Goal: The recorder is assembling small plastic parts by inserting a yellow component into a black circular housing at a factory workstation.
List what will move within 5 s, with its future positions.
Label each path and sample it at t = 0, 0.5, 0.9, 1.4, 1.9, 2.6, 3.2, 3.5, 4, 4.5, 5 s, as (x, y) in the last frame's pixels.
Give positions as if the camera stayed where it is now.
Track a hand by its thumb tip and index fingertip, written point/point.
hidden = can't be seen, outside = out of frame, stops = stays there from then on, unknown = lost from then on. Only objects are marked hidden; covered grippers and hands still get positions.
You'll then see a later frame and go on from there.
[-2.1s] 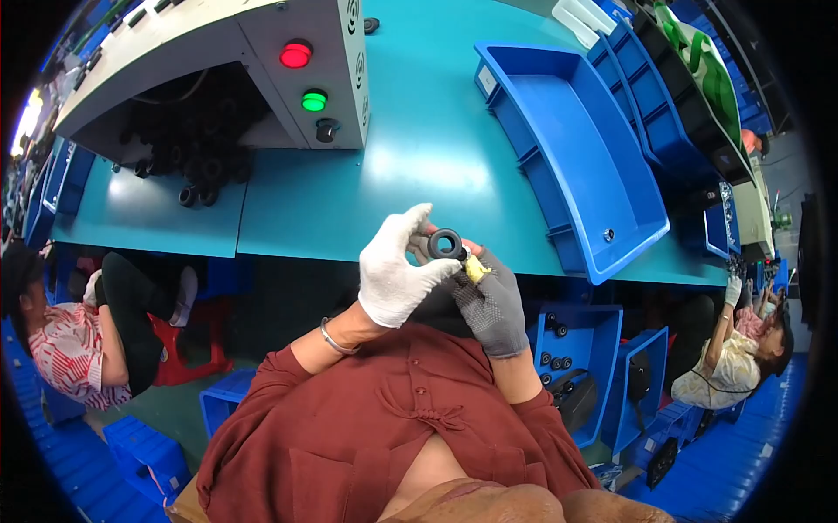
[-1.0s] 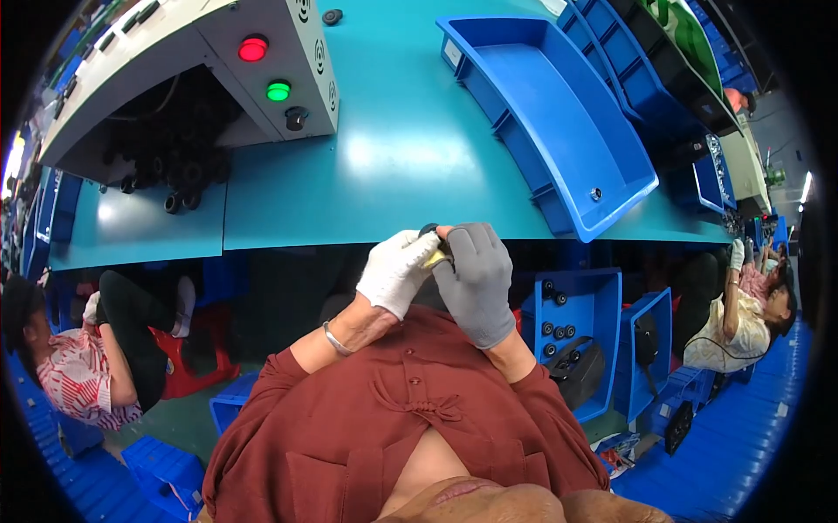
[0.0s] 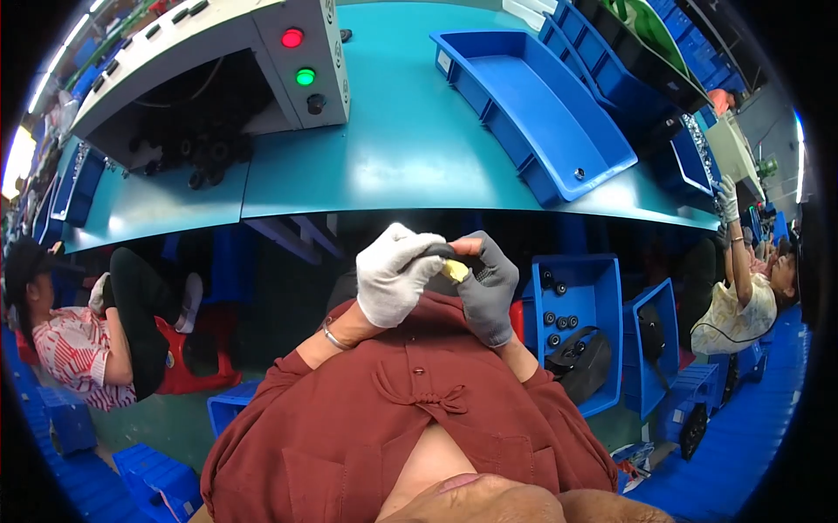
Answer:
black rubber toy tire: (439, 250) (428, 273) (425, 260) (426, 252) (430, 261) (419, 253) (410, 251) (402, 244) (416, 247) (439, 246) (444, 254)
chrome and black wheel hub: hidden hidden hidden hidden (431, 264) (421, 256) (409, 249) (403, 245) (416, 248) (439, 246) (443, 254)
left hand: (436, 255)/(439, 241) (433, 280)/(432, 257) (432, 263)/(426, 259) (431, 254)/(430, 251) (432, 268)/(431, 261) (421, 260)/(421, 253) (413, 257)/(410, 252) (406, 248)/(408, 249) (404, 242)/(413, 242) (422, 242)/(428, 244) (434, 251)/(445, 252)
right hand: (445, 263)/(447, 247) (443, 288)/(445, 259) (442, 282)/(436, 265) (444, 270)/(437, 256) (448, 270)/(437, 252) (435, 263)/(426, 251) (425, 249)/(416, 240) (419, 246)/(411, 241) (430, 249)/(418, 237) (435, 258)/(442, 224) (436, 262)/(442, 234)

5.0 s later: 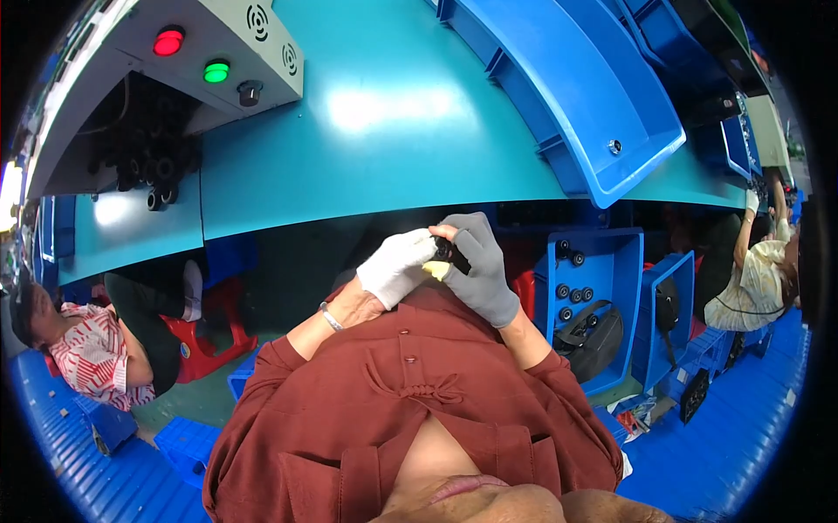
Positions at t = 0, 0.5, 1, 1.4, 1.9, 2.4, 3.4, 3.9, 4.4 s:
black rubber toy tire: (443, 248) (441, 250) (455, 243) (454, 247) (457, 265) hidden hidden hidden hidden
chrome and black wheel hub: (441, 248) (448, 246) (455, 243) (454, 247) (455, 264) hidden hidden hidden hidden
left hand: (430, 245)/(445, 240) (443, 255)/(446, 249) (460, 268)/(446, 234) (439, 246)/(447, 241) (441, 261)/(451, 265) (379, 243)/(389, 227) (281, 8)/outside (220, 74)/(223, 59) (200, 77)/(190, 68)
right hand: (432, 262)/(439, 229) (438, 265)/(439, 235) (440, 263)/(446, 225) (450, 267)/(446, 226) (449, 280)/(452, 250) (613, 234)/(620, 213) (589, 117)/(598, 104) (575, 119)/(591, 123) (595, 155)/(595, 139)

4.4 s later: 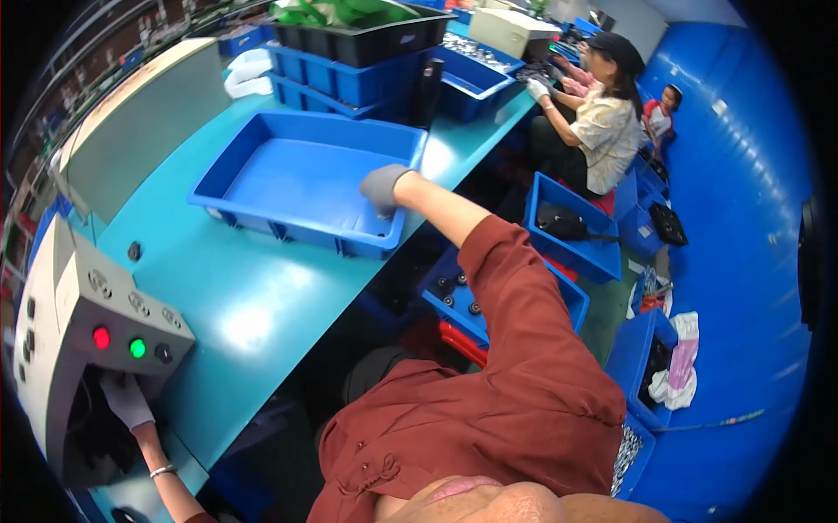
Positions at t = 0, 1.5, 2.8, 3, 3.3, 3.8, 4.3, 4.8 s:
chrome and black wheel hub: hidden (356, 208) (313, 311) (313, 314) (312, 323) (308, 340) (312, 338) hidden
left hand: (124, 367)/(113, 363) (285, 338)/(290, 303) (322, 328)/(295, 302) (300, 331)/(302, 312) (293, 336)/(303, 317) (309, 346)/(298, 334) (323, 339)/(303, 334) (303, 312)/(287, 311)
right hand: (390, 212)/(382, 202) (353, 215)/(349, 206) (321, 318)/(305, 303) (318, 319)/(305, 305) (324, 327)/(304, 318) (316, 341)/(299, 327) (321, 337)/(305, 317) (311, 309)/(302, 293)

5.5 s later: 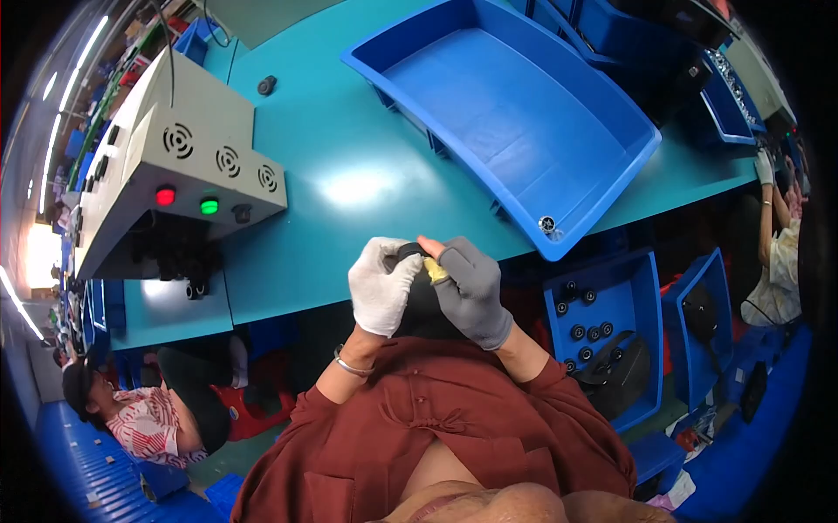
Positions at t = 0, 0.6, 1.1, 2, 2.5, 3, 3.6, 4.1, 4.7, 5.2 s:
black rubber toy tire: (411, 254) (409, 280) (409, 286) (413, 301) (427, 314) (437, 309) (435, 315) (434, 314) (440, 309) (432, 303)
chrome and black wheel hub: hidden (407, 280) (410, 289) (412, 301) (424, 314) (431, 314) (438, 315) (438, 314) hidden hidden
left hand: (416, 258)/(407, 250) (392, 280)/(400, 278) (408, 290)/(411, 280) (397, 297)/(412, 299) (412, 311)/(427, 306) (431, 310)/(441, 312) (415, 295)/(440, 297) (414, 295)/(439, 296) (435, 313)/(440, 303) (435, 304)/(432, 308)
right hand: (441, 263)/(424, 240) (418, 299)/(409, 265) (434, 294)/(426, 279) (411, 321)/(410, 283) (418, 336)/(419, 304) (440, 322)/(425, 304) (431, 328)/(431, 305) (436, 327)/(429, 303) (456, 312)/(444, 295) (446, 316)/(439, 293)

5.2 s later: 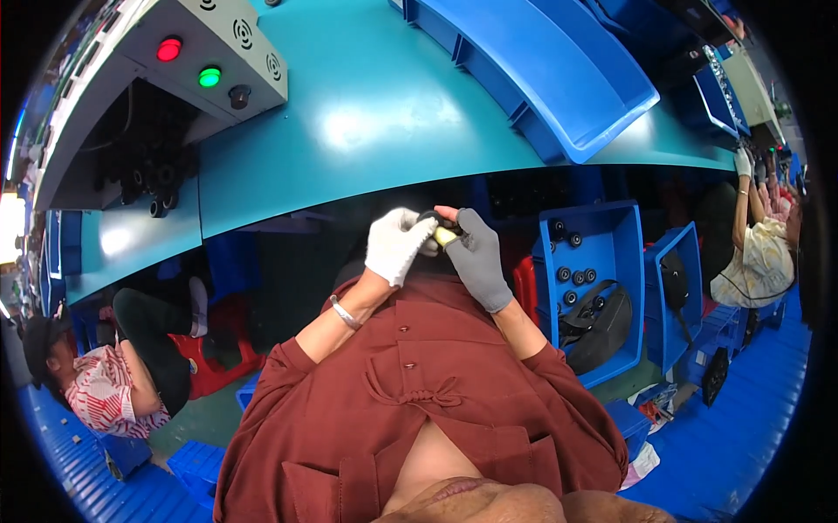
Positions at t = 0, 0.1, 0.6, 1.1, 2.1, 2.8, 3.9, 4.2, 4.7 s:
black rubber toy tire: (429, 221) (433, 224) (438, 232) (442, 230) (442, 228) (446, 234) (439, 235) (442, 236) (447, 232)
left hand: (432, 222)/(428, 228) (429, 222)/(427, 229) (429, 226)/(435, 236) (436, 229)/(440, 233) (439, 229)/(439, 235) (434, 231)/(438, 234) (427, 228)/(425, 237) (427, 230)/(431, 236) (430, 224)/(448, 224)

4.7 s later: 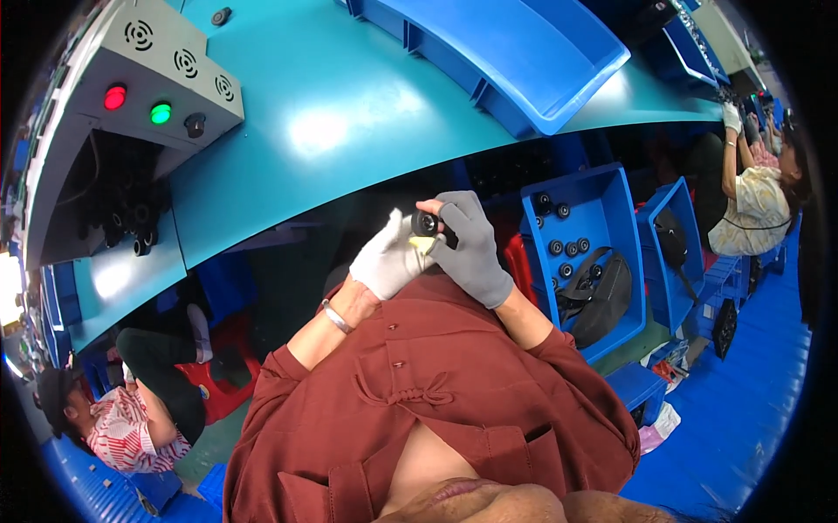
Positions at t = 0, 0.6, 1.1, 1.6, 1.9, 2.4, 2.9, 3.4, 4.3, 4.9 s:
left hand: (408, 218)/(427, 215) (417, 219)/(422, 214) (420, 234)/(418, 227) (422, 228)/(424, 227) (417, 223)/(426, 230) (330, 220)/(329, 205) (182, 91)/(178, 77) unknown
right hand: (434, 236)/(426, 204) (443, 220)/(428, 211) (436, 220)/(427, 225) (439, 224)/(424, 215) (447, 239)/(432, 222) (564, 181)/(561, 161) (564, 60)/(555, 50) (573, 71)/(570, 71) (529, 85)/(519, 74) (542, 84)/(534, 75)

